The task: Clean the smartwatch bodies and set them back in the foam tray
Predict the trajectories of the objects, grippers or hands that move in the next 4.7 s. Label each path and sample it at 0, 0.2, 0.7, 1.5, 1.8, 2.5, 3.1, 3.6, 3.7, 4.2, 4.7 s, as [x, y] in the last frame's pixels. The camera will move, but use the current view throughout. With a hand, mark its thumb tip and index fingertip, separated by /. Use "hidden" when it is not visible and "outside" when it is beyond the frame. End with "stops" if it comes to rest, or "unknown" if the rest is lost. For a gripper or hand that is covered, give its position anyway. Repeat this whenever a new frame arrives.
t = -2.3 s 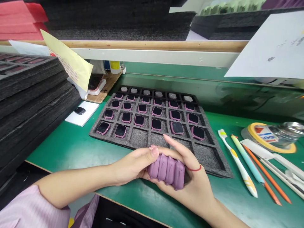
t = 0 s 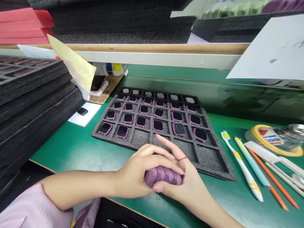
purple smartwatch body: [169, 176] [170, 170] [172, 172] [172, 168] [171, 169] [169, 172] [165, 172] [163, 175] [164, 177] [165, 178] [168, 172]
purple smartwatch body: [160, 175] [162, 166] [164, 168] [164, 164] [163, 165] [162, 165] [157, 168] [154, 173] [155, 176] [157, 177] [160, 170]
purple smartwatch body: [151, 177] [154, 164] [154, 165] [155, 161] [155, 162] [153, 161] [150, 164] [146, 172] [146, 175] [148, 176] [152, 173]
left hand: [179, 189]/[184, 171] [176, 204]/[164, 132] [179, 205]/[182, 171] [160, 147]/[168, 154] [161, 148]/[168, 156] [171, 174]/[170, 155] [178, 192]/[175, 167] [176, 200]/[174, 166] [176, 200]/[176, 168] [176, 198]/[176, 170] [173, 189]/[179, 159]
right hand: [149, 182]/[156, 135] [150, 174]/[171, 131] [153, 178]/[169, 137] [153, 169]/[174, 133] [153, 169]/[174, 134] [154, 169]/[171, 136] [151, 175]/[169, 142] [195, 165]/[178, 132] [191, 155]/[169, 134] [172, 170]/[152, 143] [150, 179]/[159, 137]

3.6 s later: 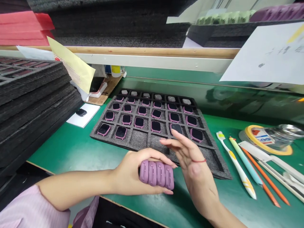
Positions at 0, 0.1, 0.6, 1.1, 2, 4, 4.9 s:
purple smartwatch body: [169, 177] [169, 180] [170, 180] [173, 175] [164, 169] [163, 166] [161, 170]
purple smartwatch body: [161, 174] [161, 177] [163, 177] [165, 171] [154, 166] [152, 164] [149, 166]
purple smartwatch body: [152, 173] [153, 175] [155, 177] [158, 170] [147, 163] [145, 164] [143, 164]
purple smartwatch body: [144, 172] [145, 174] [146, 175] [150, 173] [140, 160] stops
left hand: [173, 199]/[171, 165] [173, 198]/[173, 167] [174, 196]/[174, 169] [170, 188]/[176, 158] [157, 157]/[171, 162] [153, 153]/[167, 156] [154, 150]/[169, 165]
right hand: [191, 163]/[175, 132] [187, 154]/[166, 134] [170, 168]/[150, 144] [148, 178]/[157, 137] [173, 162]/[176, 165] unknown

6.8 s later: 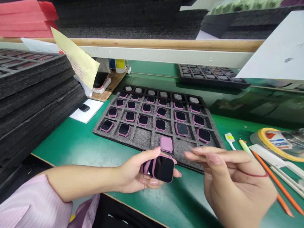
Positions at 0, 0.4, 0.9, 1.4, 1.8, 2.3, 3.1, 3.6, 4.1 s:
purple smartwatch body: [163, 168] [159, 165] [159, 166] [160, 165] [159, 167] [165, 167] [190, 149] stops
purple smartwatch body: [152, 167] [148, 165] [148, 165] [149, 166] [148, 164] [149, 166] [156, 163] [161, 168] [161, 165]
purple smartwatch body: [145, 167] [142, 164] [142, 165] [142, 166] [143, 161] [143, 164] [145, 164] [147, 170] [147, 168]
left hand: [163, 147]/[175, 164] [156, 142]/[170, 160] [155, 142]/[172, 160] [157, 143]/[171, 160] [163, 150]/[165, 168] [163, 144]/[170, 172] [158, 142]/[168, 164] [162, 144]/[168, 171] [161, 141]/[174, 170]
right hand: [202, 153]/[204, 159] [158, 180]/[165, 148] [182, 167]/[183, 146] [193, 202]/[172, 181] [156, 178]/[160, 154] [161, 173]/[165, 151] [184, 154]/[184, 142] [166, 171]/[167, 173] [167, 171]/[168, 175]

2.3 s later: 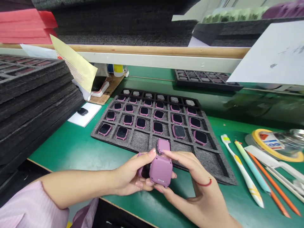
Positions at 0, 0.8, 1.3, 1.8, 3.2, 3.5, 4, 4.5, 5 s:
purple smartwatch body: [161, 170] [185, 152] stops
purple smartwatch body: [146, 170] [153, 167] [157, 171] [158, 169] [159, 173] stops
purple smartwatch body: [140, 167] [142, 167] [145, 173] [144, 171] [145, 174] stops
left hand: [159, 147]/[168, 175] [155, 145]/[165, 167] [159, 147]/[166, 174] [157, 144]/[171, 173] [157, 146]/[177, 172] [154, 143]/[172, 174] [154, 142]/[174, 181] [154, 145]/[176, 171] [157, 147]/[174, 174]
right hand: [159, 176]/[161, 154] [181, 157]/[180, 145] [163, 174]/[164, 176] [164, 174]/[165, 178] [204, 166]/[207, 171] [154, 186]/[161, 155] [155, 185]/[160, 158] [185, 168]/[192, 156] [192, 213]/[165, 188]

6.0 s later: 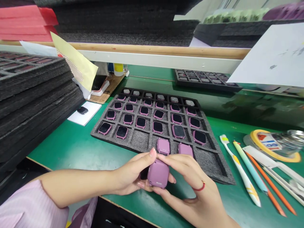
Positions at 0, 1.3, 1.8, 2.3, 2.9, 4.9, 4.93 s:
purple smartwatch body: [159, 174] [210, 159] stops
purple smartwatch body: [144, 172] [155, 168] [156, 169] [156, 169] [158, 175] hidden hidden
left hand: [161, 147]/[169, 169] [154, 140]/[163, 170] [155, 142]/[170, 170] [156, 143]/[164, 169] [158, 148]/[163, 170] [159, 211]/[160, 214] [159, 212]/[160, 214]
right hand: [158, 178]/[159, 159] [162, 164]/[163, 169] [192, 151]/[198, 145] [184, 204]/[162, 181] [149, 182]/[154, 158] [97, 132]/[101, 125] [97, 131]/[101, 124]

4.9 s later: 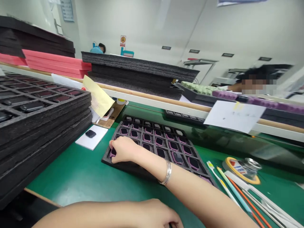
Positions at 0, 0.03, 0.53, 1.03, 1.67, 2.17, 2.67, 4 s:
stack of purple smartwatch bodies: [113, 151] [114, 151] [117, 139] [134, 144] [170, 168] [174, 178] [185, 188] [183, 192]
left hand: outside outside outside outside [163, 168]/[169, 173] [165, 161]/[172, 166] [180, 170]/[185, 186] unknown
right hand: [110, 156]/[112, 149] [110, 155]/[113, 148] [115, 141]/[115, 136] [128, 144]/[129, 140] [161, 176]/[166, 154] [165, 188]/[171, 157] [170, 196]/[184, 157] [169, 197]/[184, 158]

